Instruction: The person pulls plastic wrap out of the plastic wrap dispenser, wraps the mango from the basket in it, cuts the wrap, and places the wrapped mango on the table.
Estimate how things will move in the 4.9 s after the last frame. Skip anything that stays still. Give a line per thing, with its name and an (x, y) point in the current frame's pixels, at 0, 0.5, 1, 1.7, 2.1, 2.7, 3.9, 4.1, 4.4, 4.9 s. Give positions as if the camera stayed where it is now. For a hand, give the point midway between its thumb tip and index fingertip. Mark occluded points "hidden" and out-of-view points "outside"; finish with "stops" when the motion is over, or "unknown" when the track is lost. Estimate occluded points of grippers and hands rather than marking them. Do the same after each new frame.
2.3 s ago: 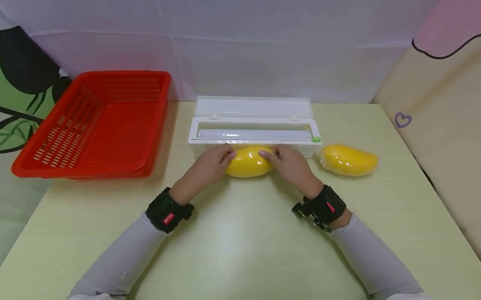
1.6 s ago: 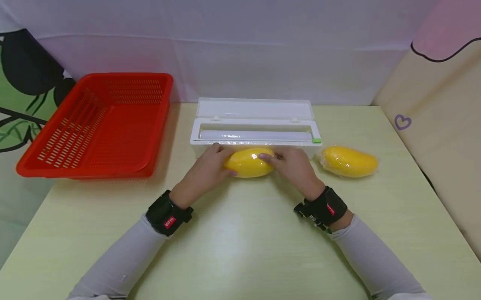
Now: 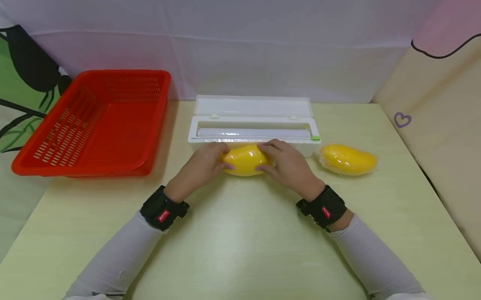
left hand: (225, 162) (227, 160) (224, 156) (197, 137) stops
right hand: (250, 157) (250, 155) (251, 156) (249, 156) (249, 156) (249, 157) (297, 135) (309, 135) (308, 137) (305, 137)

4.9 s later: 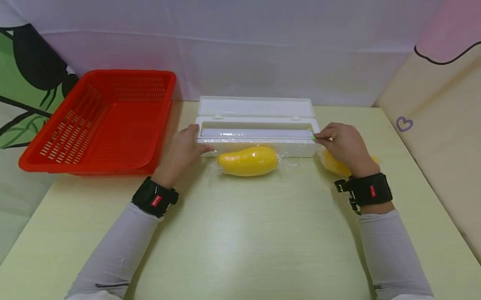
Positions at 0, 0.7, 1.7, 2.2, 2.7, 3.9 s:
right hand: (309, 139) (306, 139) (295, 139) (289, 139) (288, 139) (284, 139)

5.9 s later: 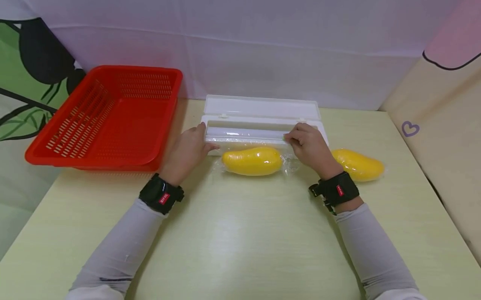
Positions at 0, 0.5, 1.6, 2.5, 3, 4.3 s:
right hand: (278, 139) (274, 139) (263, 139) (256, 139) (241, 138) (225, 137)

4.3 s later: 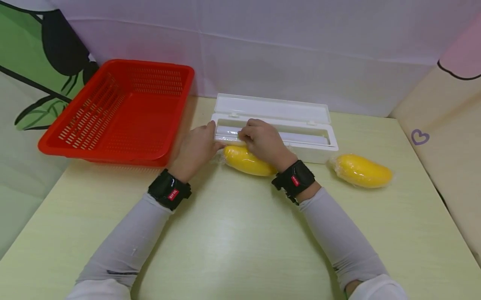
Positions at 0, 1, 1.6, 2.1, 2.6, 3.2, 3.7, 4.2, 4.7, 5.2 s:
yellow mango in plastic wrap: (252, 161) (252, 161) (252, 161) (252, 161) (252, 161) (252, 161) (242, 181) (240, 174) (262, 138) (272, 133)
left hand: (214, 139) (214, 140) (214, 140) (211, 136) (210, 135) (213, 140) (221, 146) (221, 148) (219, 130) (218, 121)
right hand: (235, 137) (223, 137) (218, 137) (211, 137) (210, 137) (243, 134) (230, 167) (233, 174) (250, 141) (258, 134)

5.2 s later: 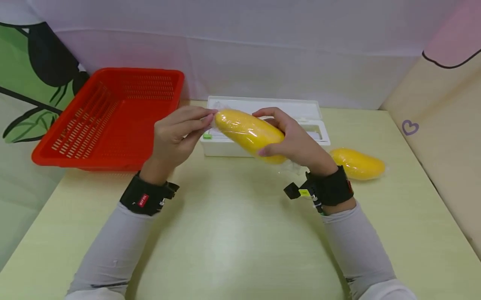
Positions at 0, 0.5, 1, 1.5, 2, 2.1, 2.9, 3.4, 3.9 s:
yellow mango in plastic wrap: (250, 135) (251, 131) (243, 135) (242, 139) (243, 142) (245, 141) (234, 114) (236, 118) (245, 125)
left hand: (208, 123) (205, 118) (223, 123) (227, 121) (232, 128) (231, 125) (203, 108) (202, 112) (212, 119)
right hand: (249, 134) (249, 133) (239, 141) (240, 145) (240, 151) (242, 146) (274, 110) (273, 116) (277, 120)

